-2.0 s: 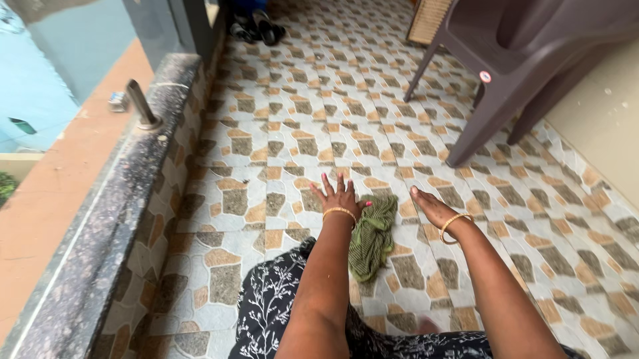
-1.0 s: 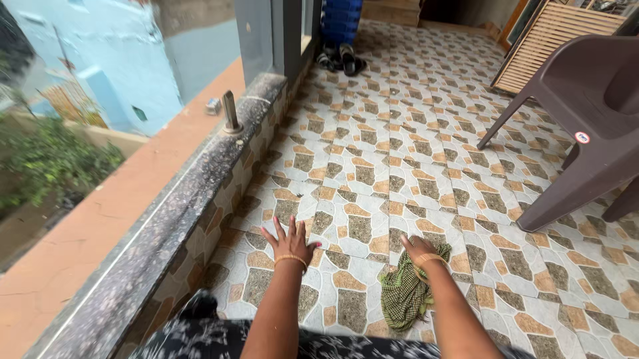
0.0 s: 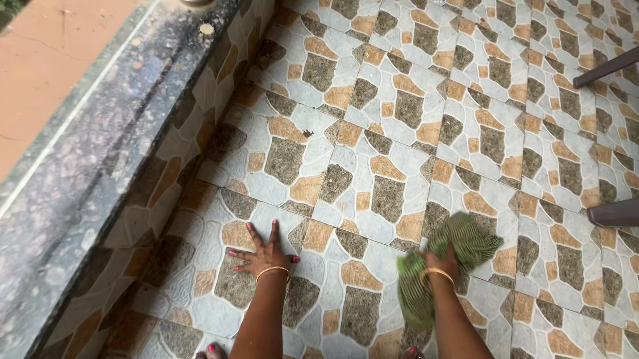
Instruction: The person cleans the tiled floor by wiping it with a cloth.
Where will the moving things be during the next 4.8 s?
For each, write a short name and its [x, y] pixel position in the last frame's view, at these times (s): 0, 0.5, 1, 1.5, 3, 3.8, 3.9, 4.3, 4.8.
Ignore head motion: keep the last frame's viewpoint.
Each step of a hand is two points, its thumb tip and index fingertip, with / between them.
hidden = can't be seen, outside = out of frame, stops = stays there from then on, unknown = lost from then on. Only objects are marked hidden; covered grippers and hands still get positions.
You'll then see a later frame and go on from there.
green checked cloth: [442, 259] [299, 186] [442, 241] [305, 188] [415, 201] [307, 190] [307, 190] [308, 181] [227, 211]
left hand: [296, 261]/[273, 219] [298, 246]/[280, 209] [292, 253]/[278, 209] [290, 253]/[279, 208] [281, 249]/[280, 212] [296, 240]/[278, 218] [285, 211]/[260, 204] [323, 227]/[318, 199] [237, 246]/[215, 227]
right hand: [419, 248]/[450, 236] [308, 229]/[295, 198] [430, 235]/[462, 226] [306, 231]/[299, 199] [405, 211]/[426, 188] [355, 226]/[377, 196] [355, 239]/[376, 204] stops

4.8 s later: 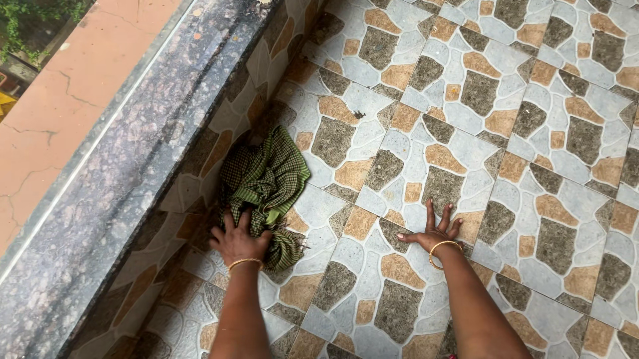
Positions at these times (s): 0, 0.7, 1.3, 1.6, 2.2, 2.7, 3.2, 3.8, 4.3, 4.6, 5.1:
green checked cloth: [264, 194] [399, 203] [272, 169] [348, 195] [252, 192] [308, 198] [325, 178] [353, 185] [383, 198] [374, 189] [496, 234]
left hand: [271, 236]/[250, 212] [374, 234]/[395, 219] [283, 213]/[267, 190] [369, 245]/[371, 219] [253, 239]/[242, 213] [343, 244]/[343, 213] [289, 210]/[307, 175] [366, 239]/[377, 200] [338, 239]/[328, 190] [332, 238]/[328, 190] [324, 246]/[331, 193]
right hand: [399, 239]/[432, 201] [404, 240]/[439, 214] [400, 239]/[434, 202] [399, 239]/[433, 200] [400, 240]/[434, 202] [399, 241]/[433, 202] [401, 241]/[435, 202] [400, 239]/[434, 200] [414, 198]/[443, 185] [336, 239]/[335, 200] [465, 242]/[496, 222]

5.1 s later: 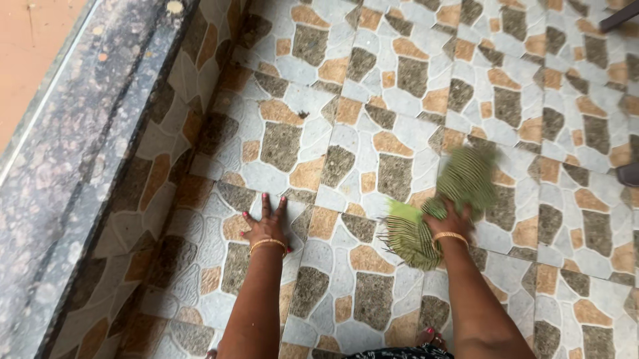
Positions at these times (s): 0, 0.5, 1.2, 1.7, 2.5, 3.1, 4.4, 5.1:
green checked cloth: [446, 204] [335, 185] [456, 197] [336, 168] [426, 200] [394, 159] [429, 176] [333, 201]
left hand: [287, 250]/[284, 196] [306, 244]/[282, 194] [304, 242]/[283, 192] [308, 244]/[281, 192] [306, 243]/[282, 192] [303, 241]/[282, 190] [304, 243]/[280, 191] [343, 227]/[318, 198]
right hand: [421, 217]/[444, 193] [304, 243]/[310, 200] [426, 206]/[458, 188] [335, 237]/[322, 193] [371, 221]/[394, 190] [391, 199]/[398, 163] [409, 196]/[425, 170] [368, 222]/[387, 183]

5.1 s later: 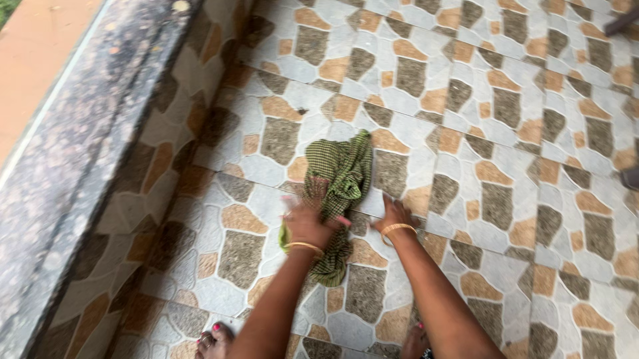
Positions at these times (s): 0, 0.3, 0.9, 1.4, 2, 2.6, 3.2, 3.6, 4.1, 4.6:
green checked cloth: [332, 194] [325, 191] [209, 206] [334, 216] [196, 217] [312, 194] [231, 179] [326, 188] [237, 176] [324, 190]
left hand: [341, 220]/[318, 192] [331, 231]/[341, 202] [249, 245]/[235, 212] [320, 256]/[337, 236] [218, 265]/[206, 230] [311, 226]/[323, 210] [263, 219]/[260, 187] [329, 228]/[339, 204] [259, 200]/[240, 176] [323, 228]/[332, 205]
right hand: [367, 218]/[388, 180] [366, 244]/[384, 196] [367, 244]/[384, 194] [371, 246]/[383, 206] [369, 245]/[386, 194] [371, 246]/[387, 195] [369, 245]/[387, 192] [335, 252]/[350, 201] [336, 243]/[337, 193] [339, 241]/[342, 203]

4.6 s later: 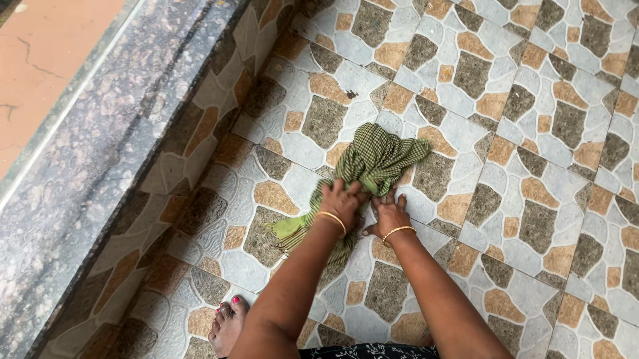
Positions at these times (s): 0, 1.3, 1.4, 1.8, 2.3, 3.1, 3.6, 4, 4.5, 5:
green checked cloth: [359, 179] [321, 177] [296, 165] [303, 176] [352, 187] [394, 171] [444, 207] [365, 171] [468, 207] [357, 177]
left hand: [354, 217]/[366, 196] [319, 203]/[317, 175] [298, 188]/[289, 164] [323, 218]/[327, 187] [313, 217]/[311, 176] [322, 236]/[312, 173] [325, 239]/[329, 181] [336, 242]/[328, 185] stops
right hand: [365, 233]/[373, 194] [363, 235]/[369, 185] [363, 234]/[370, 183] [365, 235]/[371, 183] [382, 224]/[380, 208] [380, 190]/[392, 159] [402, 206]/[430, 190] [356, 220]/[360, 181] [446, 203]/[483, 192] [357, 228]/[359, 188]

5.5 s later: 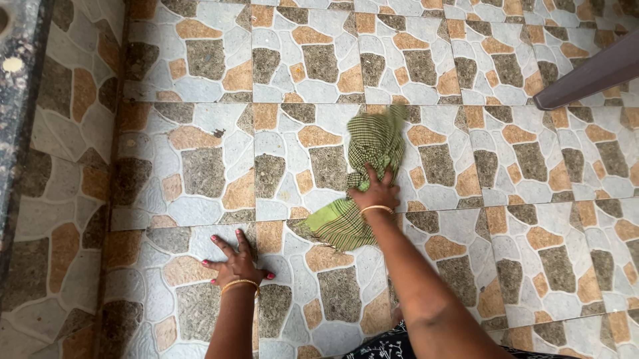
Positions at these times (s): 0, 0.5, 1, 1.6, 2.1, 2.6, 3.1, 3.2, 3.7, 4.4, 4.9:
green checked cloth: [361, 179] [313, 175] [440, 182] [304, 183] [423, 188] [314, 175] [417, 185] [403, 187] [250, 251] [276, 250] [170, 285]
left hand: [273, 275]/[237, 228] [308, 274]/[292, 223] [302, 276]/[293, 224] [302, 276]/[291, 224] [302, 275]/[294, 222] [301, 275]/[292, 223] [300, 273]/[292, 223] [299, 274]/[291, 225] [219, 233]/[202, 227] [297, 280]/[292, 239] [199, 308]/[168, 272]
right hand: [347, 190]/[366, 162] [312, 213]/[310, 179] [414, 186]/[442, 169] [319, 215]/[313, 184] [395, 190]/[424, 176] [323, 213]/[318, 183] [387, 194]/[414, 176] [361, 201]/[392, 180] [255, 267]/[251, 235] [349, 262]/[345, 217] [347, 263]/[345, 214]

